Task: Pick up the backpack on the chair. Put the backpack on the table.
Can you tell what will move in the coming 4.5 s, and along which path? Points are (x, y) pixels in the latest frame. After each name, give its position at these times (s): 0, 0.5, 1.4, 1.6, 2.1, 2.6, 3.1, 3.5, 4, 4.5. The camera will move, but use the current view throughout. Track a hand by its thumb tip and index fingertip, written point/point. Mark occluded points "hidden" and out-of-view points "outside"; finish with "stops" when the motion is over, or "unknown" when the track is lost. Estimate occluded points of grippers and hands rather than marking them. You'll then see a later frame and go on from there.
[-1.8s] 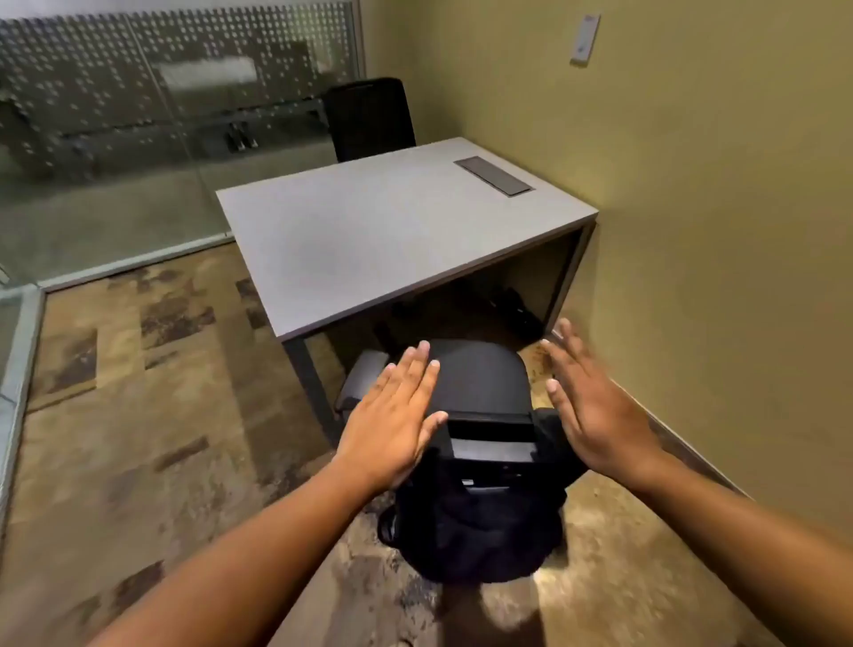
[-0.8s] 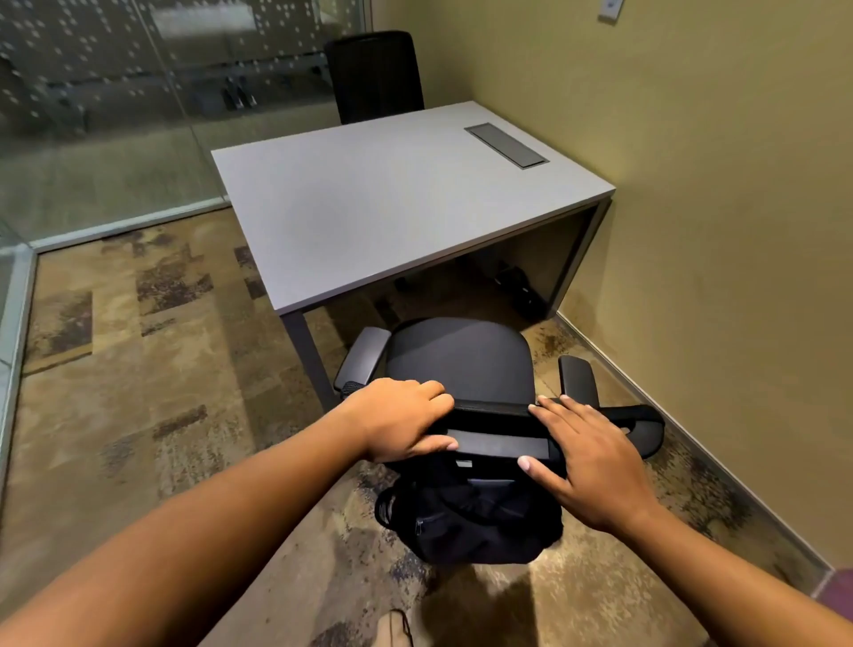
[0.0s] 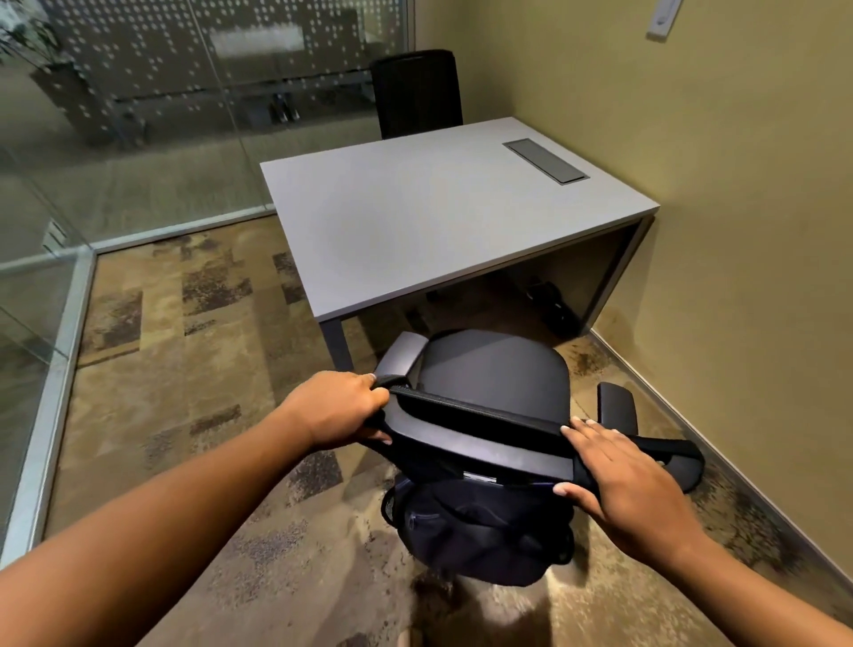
black and grey backpack: (477, 528) (456, 528) (486, 538) (520, 549) (624, 619) outside (816, 569) outside outside (840, 304)
left hand: (392, 438)/(374, 401) (374, 453)/(374, 451) (426, 480)/(409, 483) (471, 490)/(455, 489) (647, 556)/(650, 553) outside (782, 407)/(818, 336) outside/(815, 349) outside (832, 224)/(848, 201)
right hand: (555, 482)/(564, 422) (490, 478)/(505, 427) (554, 491)/(595, 486) (625, 498)/(662, 503) (791, 582)/(816, 575) outside/(822, 576) outside outside outside outside

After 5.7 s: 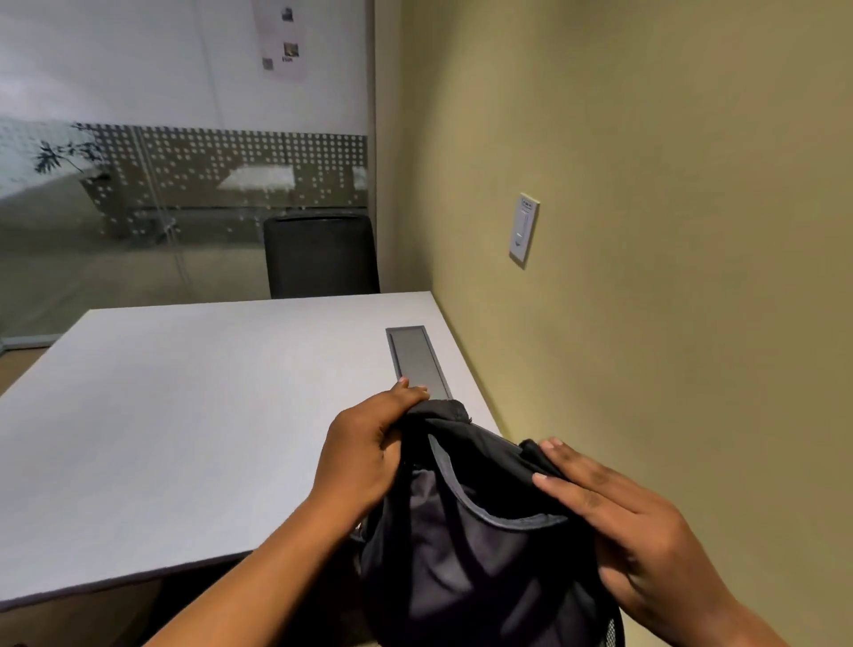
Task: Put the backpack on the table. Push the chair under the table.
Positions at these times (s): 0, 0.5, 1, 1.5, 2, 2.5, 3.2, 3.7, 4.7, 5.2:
black and grey backpack: (482, 554) (429, 396) (464, 386) (479, 374) (493, 375) (495, 374) (493, 367) (493, 366) (471, 381) (471, 381)
left hand: (404, 431)/(429, 390) (394, 274)/(417, 253) (442, 300)/(434, 268) (452, 433)/(426, 411) (470, 436)/(431, 424) (473, 432)/(438, 420) (469, 420)/(437, 407) (464, 418)/(434, 404) (444, 530)/(417, 492) outside/(357, 613)
right hand: (597, 514)/(538, 466) (513, 354)/(477, 302) (512, 351)/(498, 314) (480, 420)/(479, 398) (503, 416)/(501, 394) (497, 411)/(495, 389) (491, 400)/(490, 380) (489, 399)/(488, 380) (507, 543)/(500, 506) outside/(502, 621)

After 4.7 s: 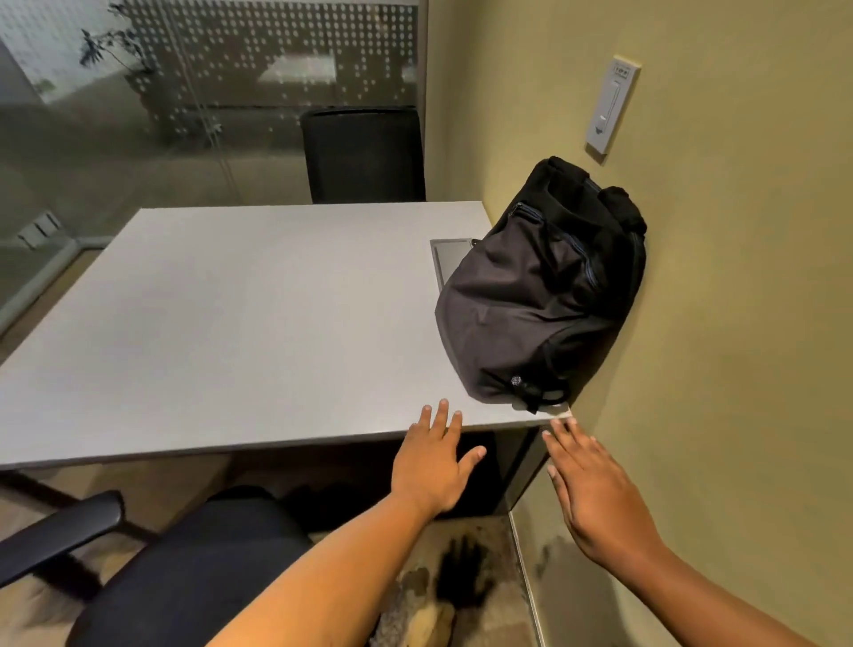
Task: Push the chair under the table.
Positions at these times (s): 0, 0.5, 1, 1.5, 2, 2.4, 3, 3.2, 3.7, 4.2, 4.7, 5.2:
black office chair with armrests: (180, 600) (180, 600) (180, 600) (180, 600) (180, 600) (180, 600) outside outside outside outside outside outside
left hand: (481, 443)/(455, 403) (423, 580)/(389, 508) outside/(209, 605) outside outside outside outside outside outside outside outside outside
right hand: (548, 463)/(544, 426) (538, 605)/(537, 537) outside/(379, 636) outside outside outside outside unknown

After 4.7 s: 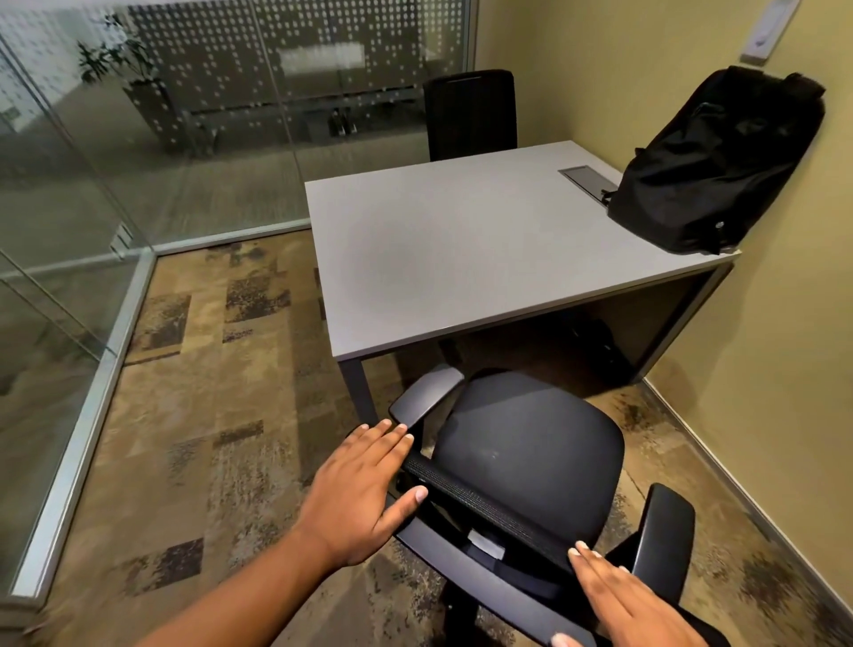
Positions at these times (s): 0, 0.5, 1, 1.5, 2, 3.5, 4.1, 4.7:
black office chair with armrests: (510, 494) (513, 480) (519, 478) (529, 482) (544, 475) (538, 452) (540, 439) (548, 410)
left hand: (424, 482)/(413, 433) (449, 457)/(431, 422) (491, 483)/(457, 447) (561, 528)/(503, 487) (641, 552)/(563, 516) (640, 512)/(574, 474) (646, 478)/(585, 449) (633, 416)/(580, 392)
right hand: (538, 643)/(559, 601) (588, 582)/(603, 543) (656, 553)/(666, 532) (737, 549)/(728, 524) (809, 533)/(774, 504) (796, 472)/(746, 440) (790, 433)/(743, 408) (762, 350)/(726, 313)

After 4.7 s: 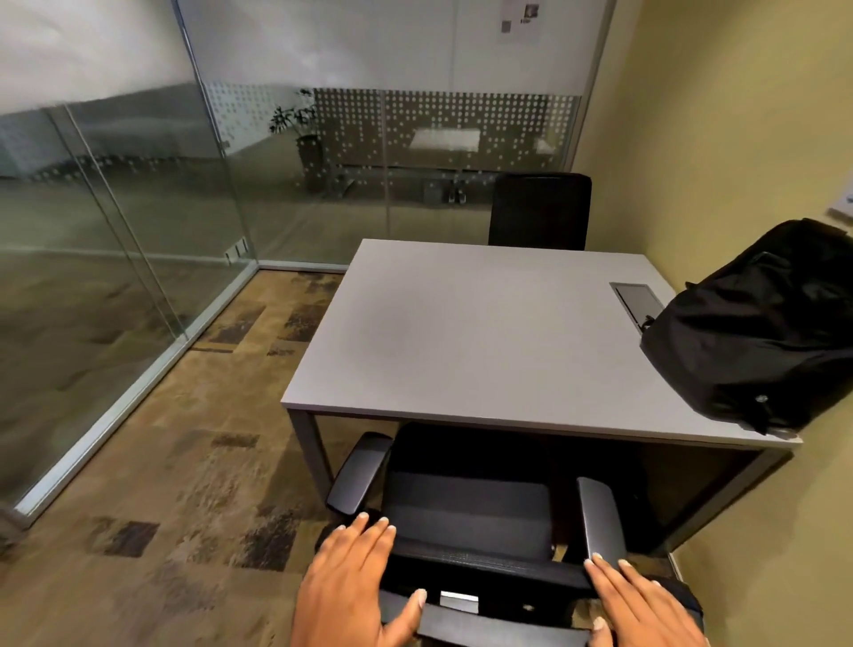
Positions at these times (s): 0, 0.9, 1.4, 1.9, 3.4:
black office chair with armrests: (473, 544) (490, 469) (522, 439) (531, 430) (523, 413)
left hand: (419, 601)/(393, 541) (459, 499)/(428, 464) (486, 447)/(452, 419) (489, 423)/(455, 401) (477, 384)/(444, 370)
right hand: (594, 591)/(574, 519) (588, 505)/(572, 494) (606, 454)/(599, 445) (602, 423)/(592, 411) (584, 397)/(577, 388)

